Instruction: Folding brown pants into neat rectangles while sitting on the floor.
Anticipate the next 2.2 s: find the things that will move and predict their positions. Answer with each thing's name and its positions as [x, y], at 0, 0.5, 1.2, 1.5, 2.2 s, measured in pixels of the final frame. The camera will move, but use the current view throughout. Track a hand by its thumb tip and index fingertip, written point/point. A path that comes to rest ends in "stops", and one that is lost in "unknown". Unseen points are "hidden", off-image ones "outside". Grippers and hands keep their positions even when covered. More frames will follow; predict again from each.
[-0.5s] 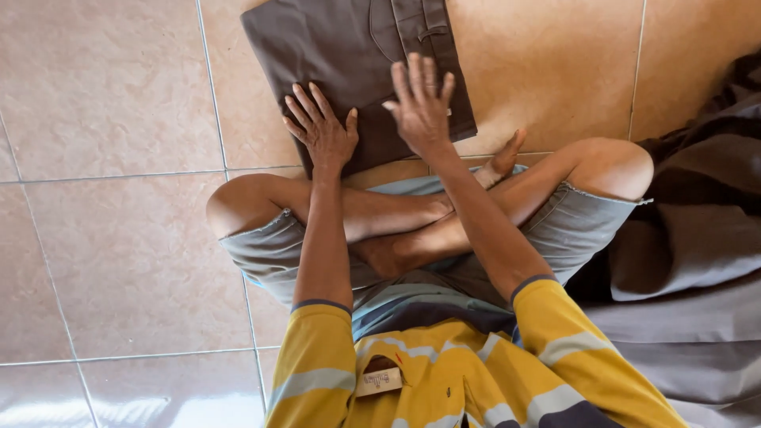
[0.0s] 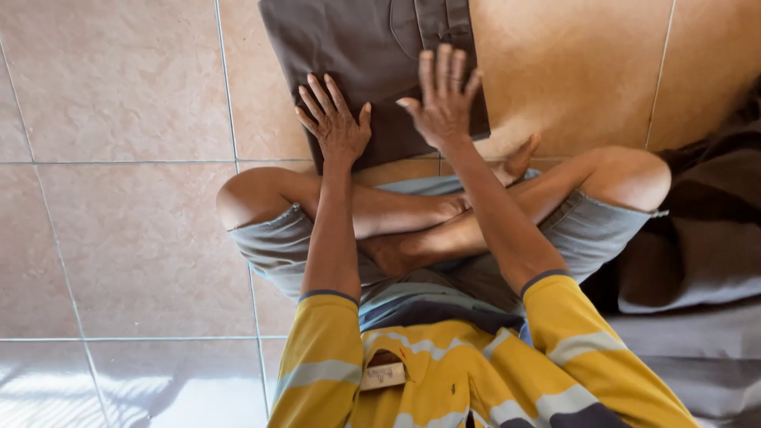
folded brown pants: [378, 69] [381, 63] [388, 74] [388, 79] [399, 90]
left hand: [368, 103]/[326, 79] [367, 101]/[328, 70] [369, 103]/[331, 66] [362, 101]/[312, 75] [333, 101]/[305, 93]
right hand: [397, 100]/[423, 56] [427, 89]/[436, 49] [464, 91]/[480, 86] [463, 93]/[479, 76] [472, 91]/[493, 79]

